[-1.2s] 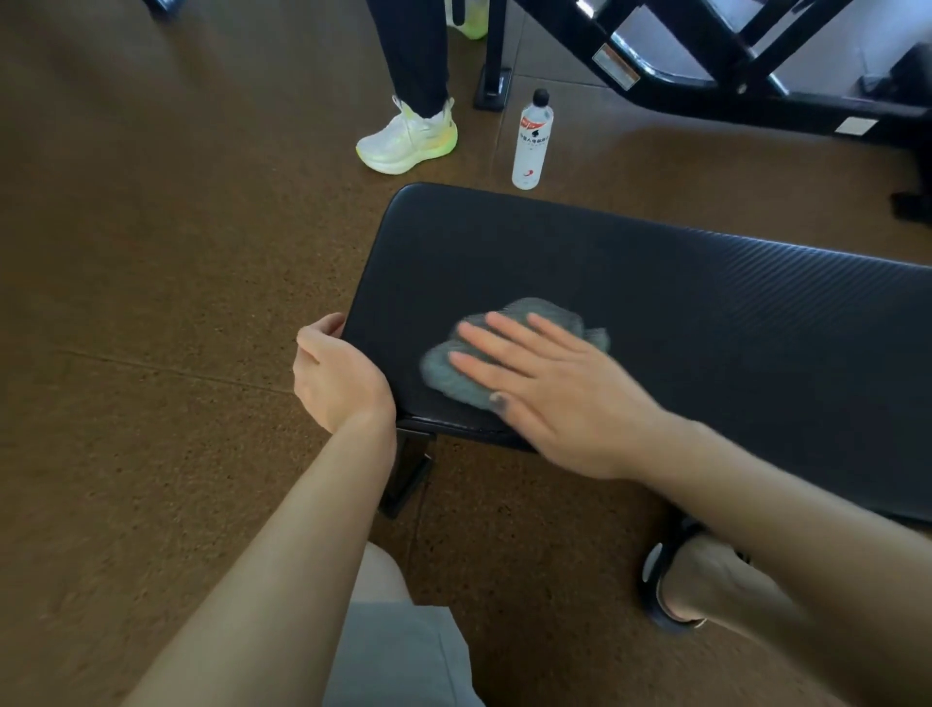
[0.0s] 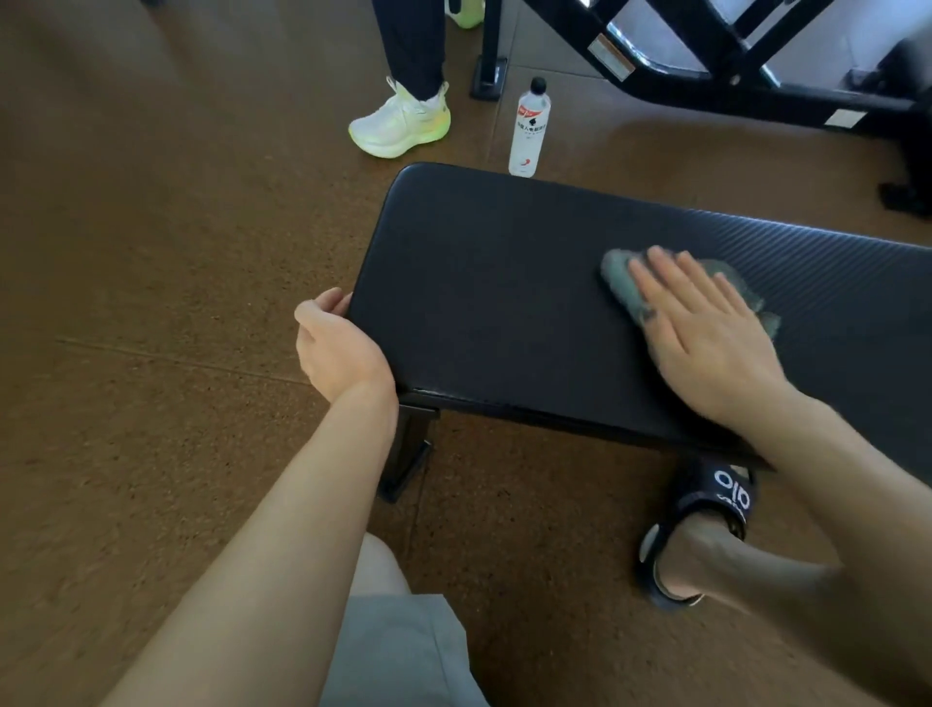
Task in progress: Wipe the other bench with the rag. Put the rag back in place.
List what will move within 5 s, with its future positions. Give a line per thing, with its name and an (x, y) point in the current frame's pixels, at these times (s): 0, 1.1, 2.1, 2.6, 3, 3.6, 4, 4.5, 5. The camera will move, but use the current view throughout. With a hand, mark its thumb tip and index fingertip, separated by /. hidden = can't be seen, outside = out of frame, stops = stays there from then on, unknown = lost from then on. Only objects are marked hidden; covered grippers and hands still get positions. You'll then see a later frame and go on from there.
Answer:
gray-green rag: (687, 294) (831, 402) (506, 260) (479, 368) (590, 335) (805, 153) hidden hidden hidden
left hand: (308, 310)/(342, 289) (325, 291)/(344, 274) (317, 288)/(351, 278) (322, 278)/(339, 279) (600, 252)/(607, 231) (797, 103)/(773, 118) unknown
right hand: (648, 303)/(636, 251) (776, 396)/(789, 349) (465, 283)/(467, 234) (491, 424)/(433, 344) (644, 307)/(617, 295) (918, 108)/(886, 86) unknown

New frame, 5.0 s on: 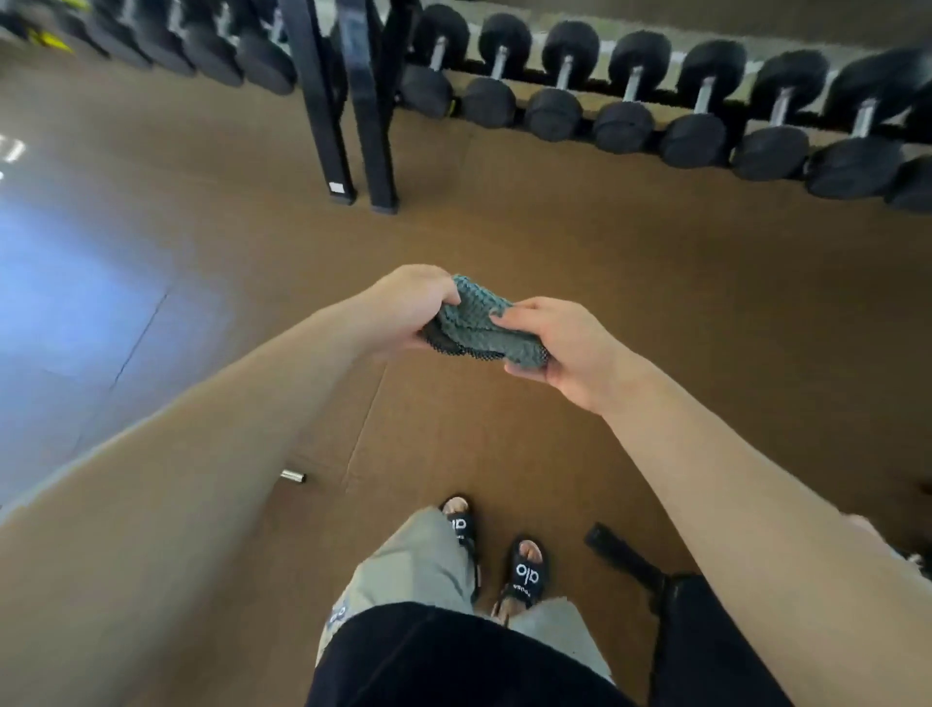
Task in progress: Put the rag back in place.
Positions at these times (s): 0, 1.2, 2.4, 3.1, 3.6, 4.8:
gray-green rag: (482, 325) (126, 116) outside outside outside outside
left hand: (448, 303)/(463, 298) (72, 102)/(89, 124) outside outside outside outside
right hand: (490, 316)/(491, 320) (121, 99)/(138, 108) outside outside outside outside

